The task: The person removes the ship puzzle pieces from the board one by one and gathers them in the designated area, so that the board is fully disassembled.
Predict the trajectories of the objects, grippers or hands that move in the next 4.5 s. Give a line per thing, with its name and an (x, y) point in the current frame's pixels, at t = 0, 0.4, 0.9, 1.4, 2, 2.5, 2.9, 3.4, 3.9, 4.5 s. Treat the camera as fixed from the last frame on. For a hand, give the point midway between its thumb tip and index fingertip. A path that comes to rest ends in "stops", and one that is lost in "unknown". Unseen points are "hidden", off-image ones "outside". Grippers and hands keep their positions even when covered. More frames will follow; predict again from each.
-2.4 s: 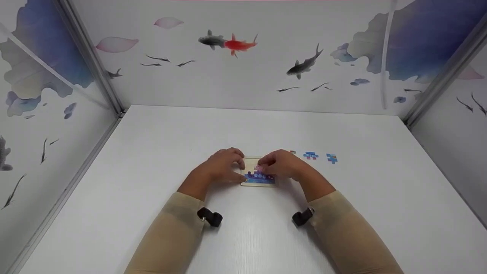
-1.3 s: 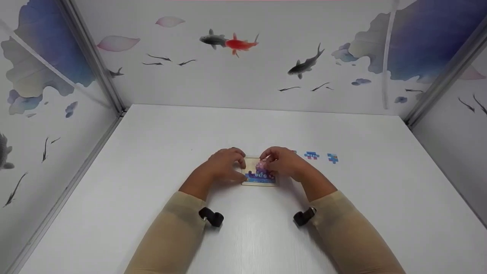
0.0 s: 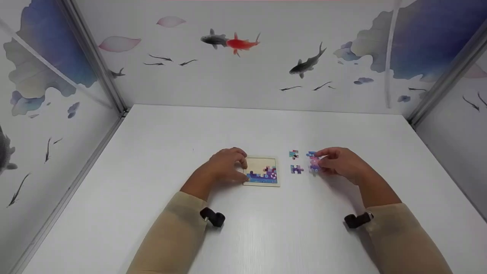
right hand: (318, 161) (320, 166) (322, 166) (316, 164) (285, 165) (277, 166) stops

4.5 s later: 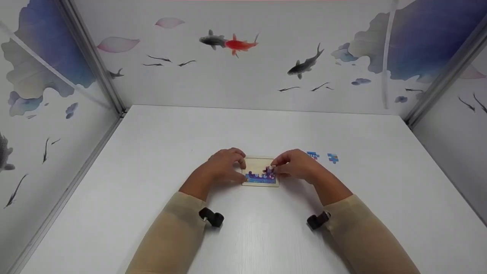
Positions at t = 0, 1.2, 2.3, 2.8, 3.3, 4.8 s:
purple and pink edge puzzle piece: (270, 169) (337, 166) (337, 172) stops
right hand: (277, 168) (342, 161) (342, 165) (322, 157) (279, 157) (257, 173)

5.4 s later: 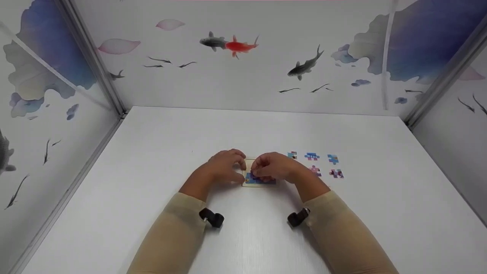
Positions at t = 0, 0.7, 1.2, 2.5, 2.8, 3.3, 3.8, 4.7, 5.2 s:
blue corner puzzle piece with purple tab: (251, 177) (254, 178) (277, 177) (298, 188) stops
right hand: (257, 173) (259, 171) (282, 172) (303, 183) (300, 182) (281, 174) (267, 170) (269, 177) (270, 178)

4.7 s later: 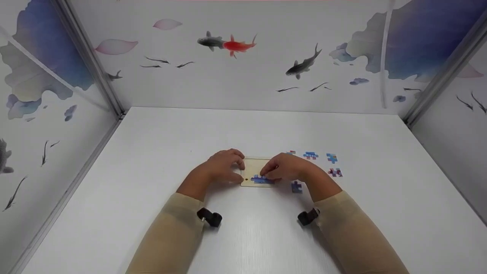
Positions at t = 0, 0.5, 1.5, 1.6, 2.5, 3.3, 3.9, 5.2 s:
wide blue and purple edge puzzle piece: (259, 180) (259, 178) (273, 176) (282, 177) (316, 187) stops
right hand: (268, 177) (269, 178) (281, 173) (290, 174) (323, 183) (326, 182) (303, 177) (274, 173)

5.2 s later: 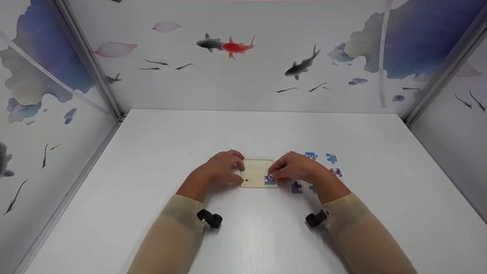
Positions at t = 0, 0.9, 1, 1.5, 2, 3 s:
blue corner puzzle piece with lifebuoy: (269, 180) (269, 179) (269, 179) (280, 173) (312, 177) (340, 187)
right hand: (274, 174) (275, 174) (275, 173) (286, 168) (315, 171) (343, 180)

